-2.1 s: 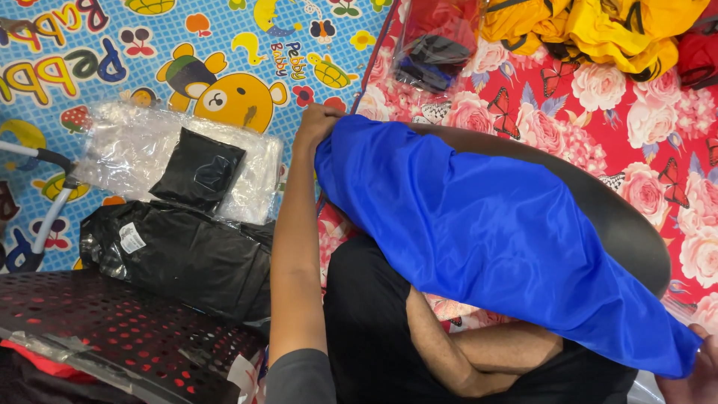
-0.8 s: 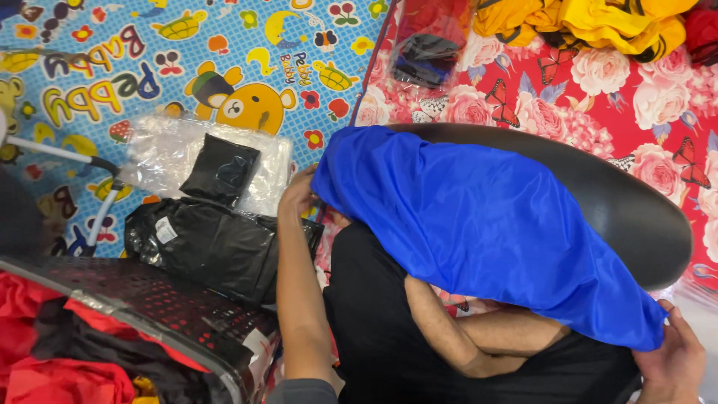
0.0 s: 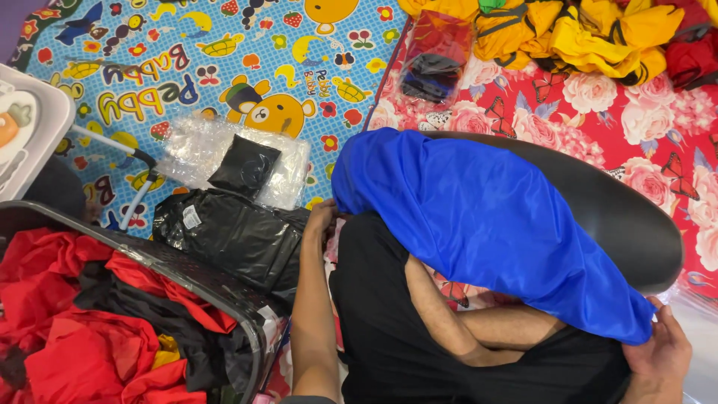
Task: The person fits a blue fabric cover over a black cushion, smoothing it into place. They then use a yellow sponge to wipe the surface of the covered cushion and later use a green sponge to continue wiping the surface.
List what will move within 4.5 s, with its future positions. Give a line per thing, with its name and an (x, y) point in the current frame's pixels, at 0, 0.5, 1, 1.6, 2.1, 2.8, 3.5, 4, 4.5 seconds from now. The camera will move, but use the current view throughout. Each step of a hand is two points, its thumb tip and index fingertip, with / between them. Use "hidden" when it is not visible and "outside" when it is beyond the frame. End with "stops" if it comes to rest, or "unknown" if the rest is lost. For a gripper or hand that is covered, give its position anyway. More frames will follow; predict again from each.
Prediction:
blue fabric cover: (482, 222) (489, 195) (485, 197) (489, 210) (492, 204) (522, 214) (525, 212) (566, 201) (589, 210)
black cushion: (589, 200) (602, 196) (602, 198) (611, 185) (611, 185) (611, 185) (611, 185) (611, 185) (709, 254)
left hand: (336, 217)/(345, 204) (350, 197)/(350, 184) (349, 194)/(345, 186) (364, 171)/(365, 166) (468, 228)/(470, 223) (610, 303)/(609, 305) (705, 236)/(673, 228) outside/(705, 228) outside/(714, 216)
right hand: (662, 305)/(651, 302) (680, 282)/(667, 283) (679, 283)/(669, 277) (638, 267)/(644, 251) (656, 258)/(673, 257) (650, 260)/(665, 267) (672, 258)/(683, 269) (677, 270)/(662, 272) (693, 292)/(692, 297)

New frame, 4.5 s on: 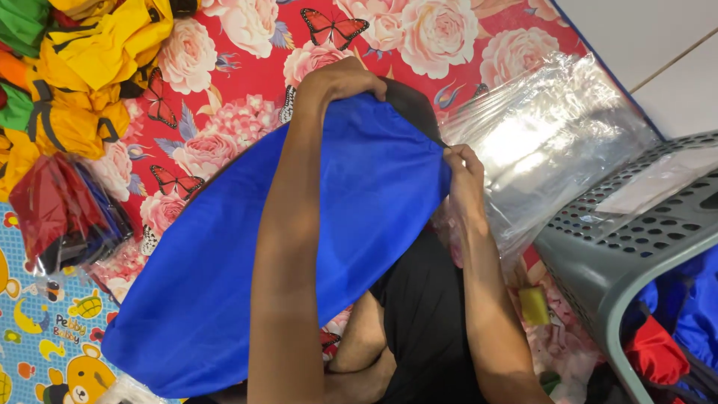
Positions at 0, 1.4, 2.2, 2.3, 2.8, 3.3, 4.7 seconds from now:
blue fabric cover: (269, 247) (308, 221) (314, 248) (318, 260) (371, 247) (342, 263) (313, 277)
black cushion: (413, 108) (428, 88) (464, 123) (472, 140) (205, 240) (178, 258) hidden
left hand: (383, 97)/(361, 94) (400, 54)/(394, 57) (434, 91)/(426, 94) (443, 107)/(436, 110) (454, 121)/(453, 108) (427, 129)/(408, 113) (365, 170)/(359, 177)
right hand: (446, 150)/(449, 158) (466, 127)/(469, 133) (535, 131)/(495, 126) (541, 131)/(496, 132) unknown

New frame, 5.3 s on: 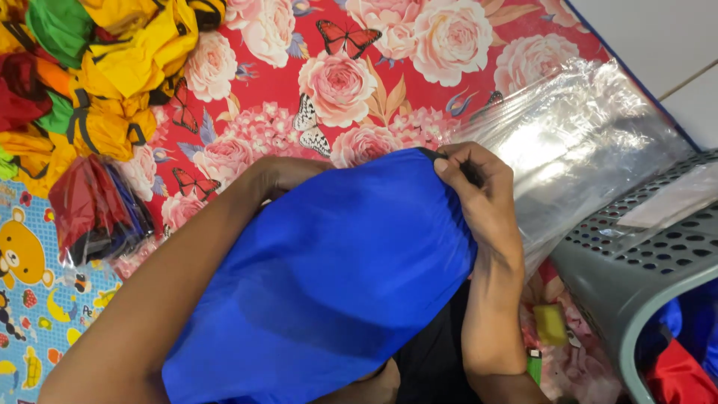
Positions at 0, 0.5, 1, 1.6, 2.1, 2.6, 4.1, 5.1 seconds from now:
blue fabric cover: (314, 286) (306, 284) (293, 239) (289, 245) (249, 278) (261, 262) (257, 279) (257, 279)
black cushion: hidden hidden (167, 243) (171, 255) (245, 367) (257, 352) hidden hidden
left hand: (352, 190)/(360, 191) (356, 157)/(367, 161) (106, 304)/(100, 300) (118, 354)/(157, 343) (105, 377)/(156, 344) (135, 348)/(182, 343) (205, 287)/(166, 268) (162, 289)/(128, 293)
right hand: (435, 161)/(450, 175) (434, 150)/(424, 138) (372, 94)/(381, 88) (394, 104)/(402, 91) (330, 222)/(340, 182) (347, 199)/(360, 165) (323, 224)/(331, 181) (366, 360)/(360, 355)

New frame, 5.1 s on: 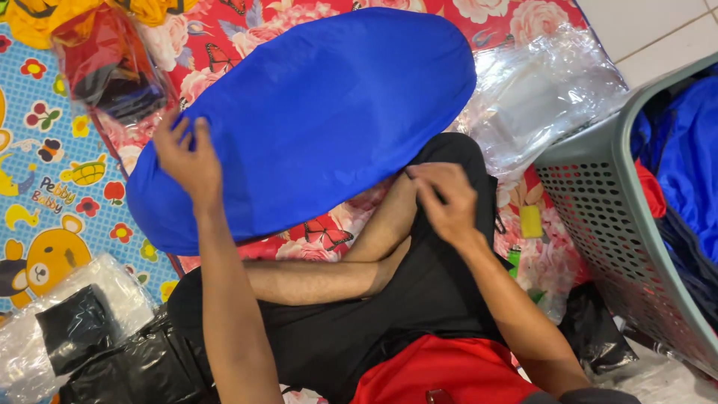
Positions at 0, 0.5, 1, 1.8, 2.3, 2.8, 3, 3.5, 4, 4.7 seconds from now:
yellow sponge: (531, 221) (531, 221) (530, 214) (458, 114) (426, 81) (494, 33) (390, 71) (498, 23) (361, 52) (331, 32)
left hand: (203, 121)/(173, 109) (131, 199)/(144, 198) (135, 185)/(156, 201) (237, 136)/(218, 130) (230, 139)/(215, 128) (230, 143)/(214, 129) (228, 142)/(213, 128) (229, 143)/(214, 130) (228, 148)/(209, 130) (227, 148)/(207, 129)
right hand: (414, 183)/(411, 176) (540, 225)/(539, 218) (530, 229)/(540, 214) (457, 126)/(467, 119) (429, 99)/(434, 98) (487, 44)/(500, 36) (393, 89)/(393, 79) (504, 34)/(503, 32) (371, 66)/(371, 65) (343, 45)/(342, 45)

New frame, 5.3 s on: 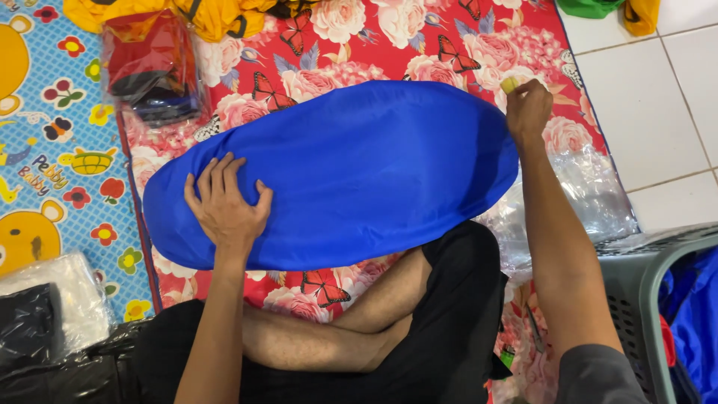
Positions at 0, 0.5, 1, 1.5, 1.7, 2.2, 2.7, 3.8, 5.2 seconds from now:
yellow sponge: (509, 85) (308, 121) (403, 98) (356, 161) (466, 140) (288, 213) (468, 180) (394, 176) (474, 128)
left hand: (256, 182)/(243, 160) (255, 187)/(237, 164) (253, 187)/(234, 167) (246, 187)/(233, 169) (246, 186)/(233, 169) (239, 175)/(236, 164) (240, 174)/(234, 164) (245, 170)/(239, 159) (242, 167)/(236, 155)
right hand: (516, 89)/(518, 91) (318, 131)/(313, 123) (411, 111)/(412, 110) (366, 174)/(366, 174) (472, 149)/(470, 152) (296, 228)/(294, 229) (465, 192)/(470, 196) (404, 191)/(403, 191) (477, 141)/(482, 138)

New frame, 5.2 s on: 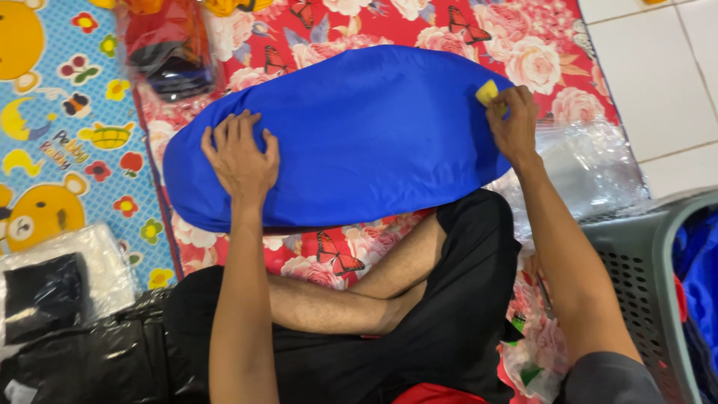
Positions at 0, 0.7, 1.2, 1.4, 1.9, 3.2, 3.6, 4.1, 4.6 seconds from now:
yellow sponge: (488, 93) (370, 149) (167, 241) (185, 177) (161, 213) hidden (143, 190) (369, 70) (298, 149)
left hand: (264, 130)/(259, 118) (184, 154)/(187, 143) (97, 170)/(106, 160) (90, 191)/(91, 182) (88, 194)/(86, 186) (59, 191)/(53, 189) (78, 181)/(70, 182) (226, 140)/(201, 124) (226, 134)/(207, 124)
right hand: (491, 106)/(496, 102) (376, 160)/(378, 159) (180, 247)/(184, 246) (197, 189)/(197, 189) (172, 219)/(174, 219) (196, 127)/(187, 119) (157, 197)/(156, 198) (381, 74)/(380, 67) (307, 163)/(313, 162)

